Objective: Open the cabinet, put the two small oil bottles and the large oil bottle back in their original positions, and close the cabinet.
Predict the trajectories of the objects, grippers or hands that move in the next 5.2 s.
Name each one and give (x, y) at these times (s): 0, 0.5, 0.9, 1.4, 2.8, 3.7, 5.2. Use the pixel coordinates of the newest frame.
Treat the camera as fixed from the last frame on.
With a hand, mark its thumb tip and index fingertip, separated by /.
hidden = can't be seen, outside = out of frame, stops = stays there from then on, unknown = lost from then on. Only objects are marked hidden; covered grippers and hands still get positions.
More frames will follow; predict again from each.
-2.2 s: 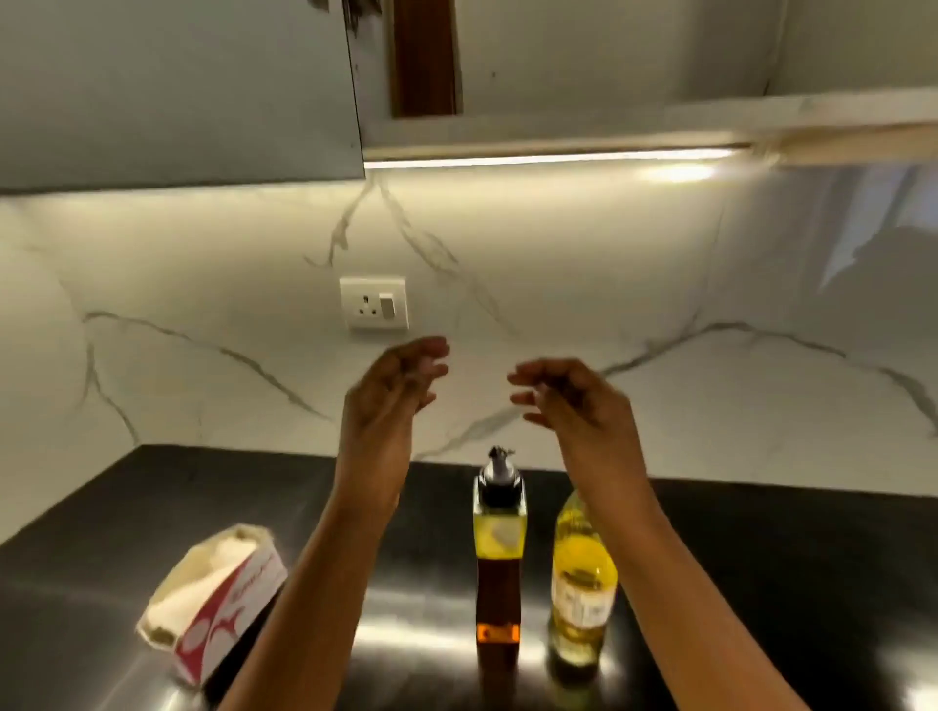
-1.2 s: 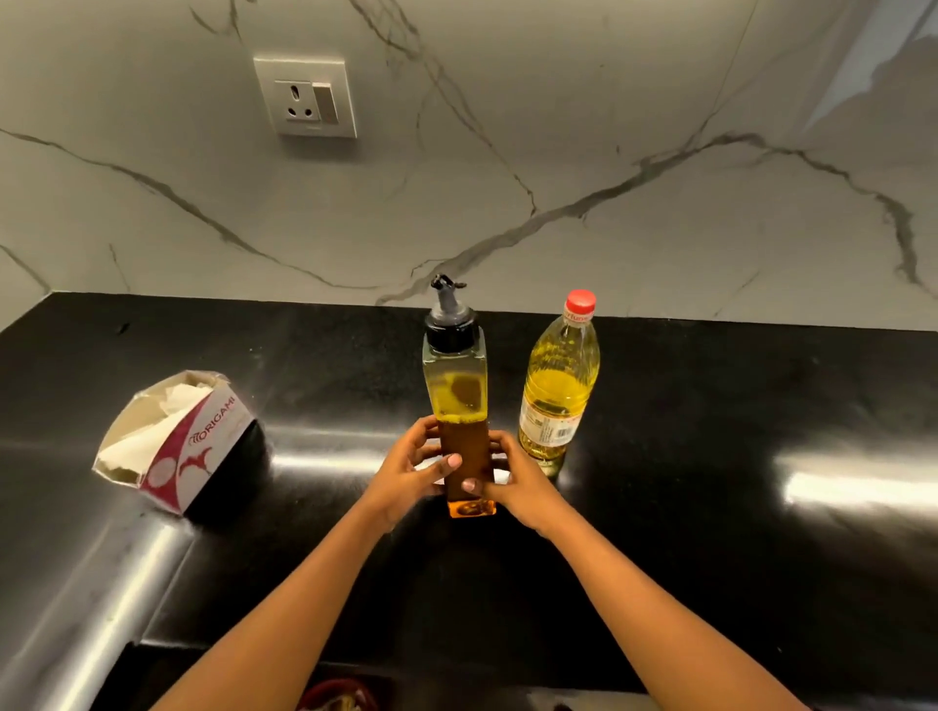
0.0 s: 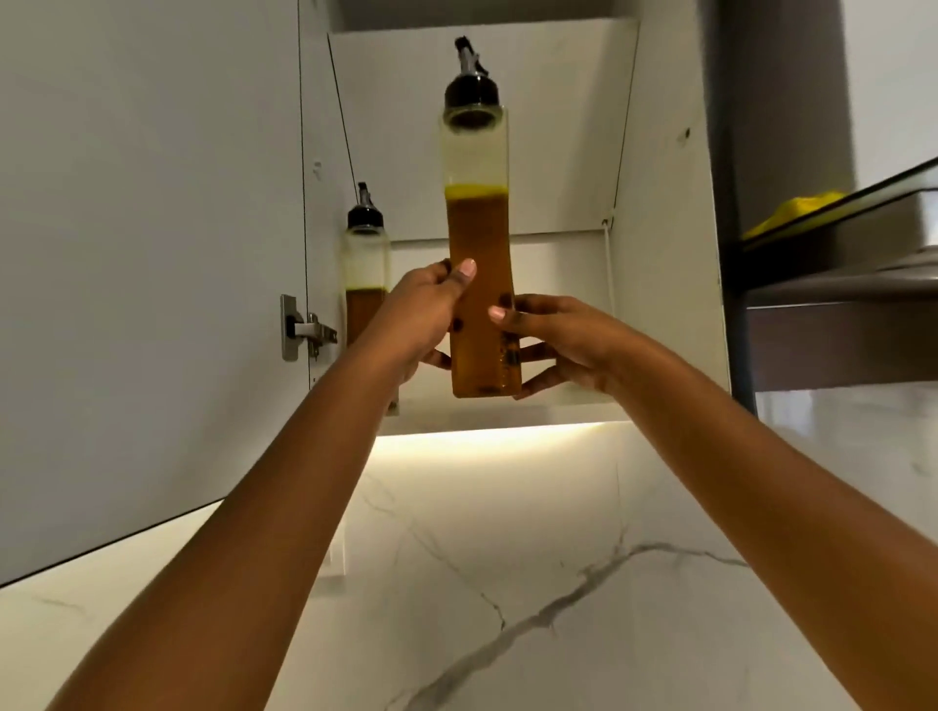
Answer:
small oil dispenser bottle with black spout: (479, 242) (474, 288) (476, 289) (466, 302) hidden hidden (466, 296)
large yellow oil bottle with red cap: hidden hidden hidden hidden outside outside (574, 272)
left hand: (471, 257)/(469, 266) (467, 299)/(461, 293) (446, 338)/(449, 345) (440, 329)/(448, 346) outside outside (567, 330)/(542, 310)
right hand: (488, 314)/(493, 305) (478, 340)/(487, 330) (518, 372)/(503, 348) (495, 367)/(479, 359) outside outside (577, 335)/(581, 322)

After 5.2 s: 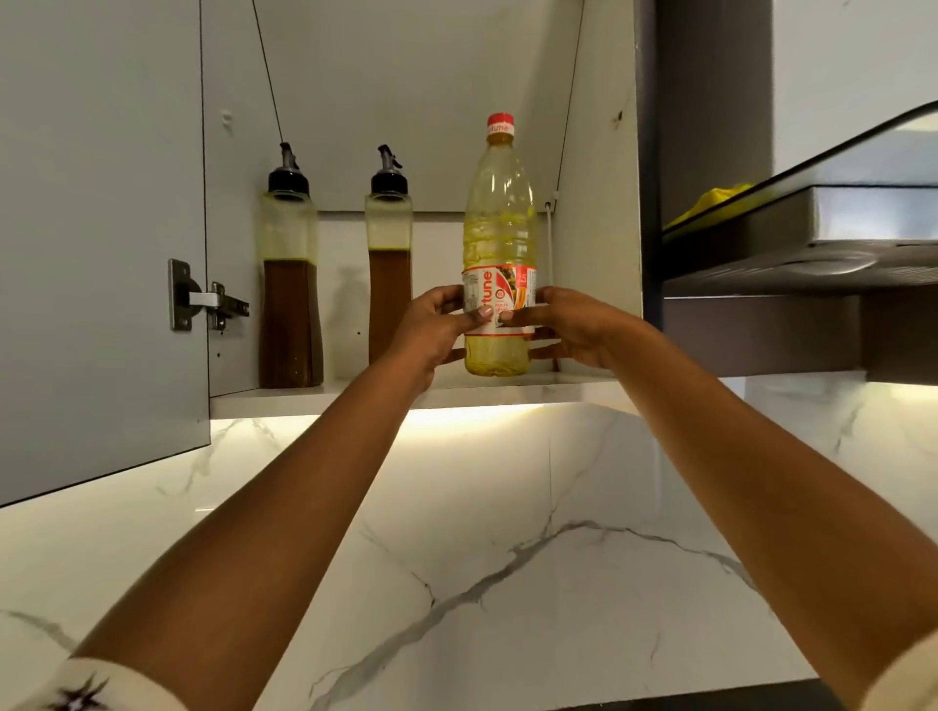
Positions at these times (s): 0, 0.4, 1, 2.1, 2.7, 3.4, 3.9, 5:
large yellow oil bottle with red cap: (500, 252) (496, 275) (493, 282) (494, 283) (817, 205) (817, 205) (817, 205) hidden
brown cabinet door with white inner face: (100, 242) (100, 242) (100, 242) (100, 242) (100, 242) outside outside (400, 137)
left hand: (489, 312)/(469, 291) (491, 325)/(469, 306) (493, 328)/(469, 311) (475, 338)/(460, 324) unknown
right hand: (499, 317)/(506, 304) (494, 337)/(503, 319) (491, 354)/(498, 325) (512, 334)/(532, 304) (306, 381)/(281, 350) unknown

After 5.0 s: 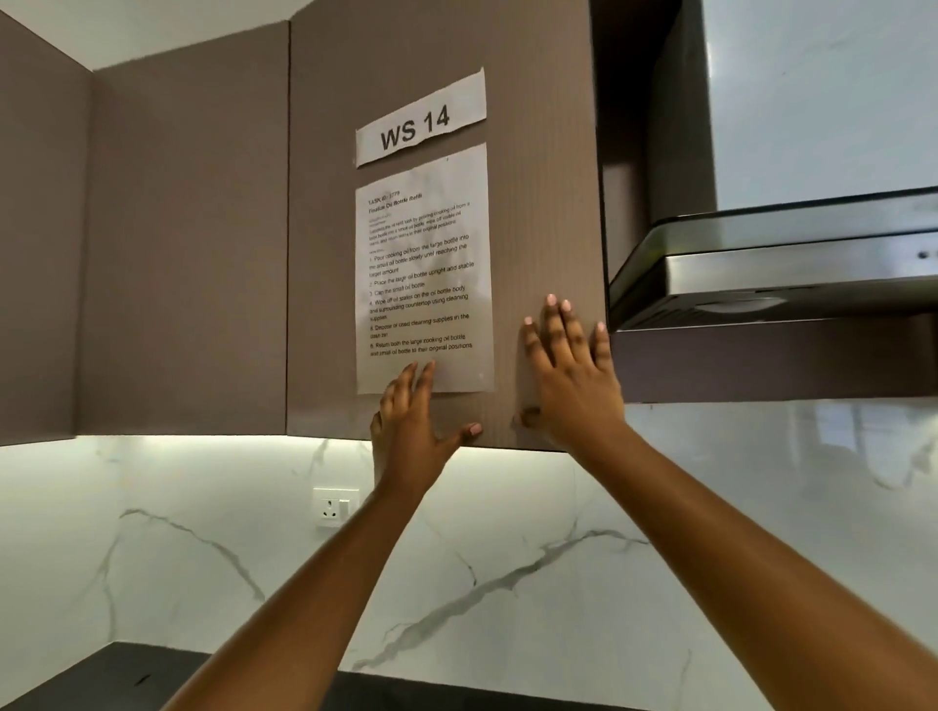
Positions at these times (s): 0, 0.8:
brown cabinet door with white inner face: (444, 220) (455, 254)
left hand: (480, 421)/(424, 361) (481, 418)/(449, 356)
right hand: (512, 406)/(533, 309) (486, 418)/(540, 338)

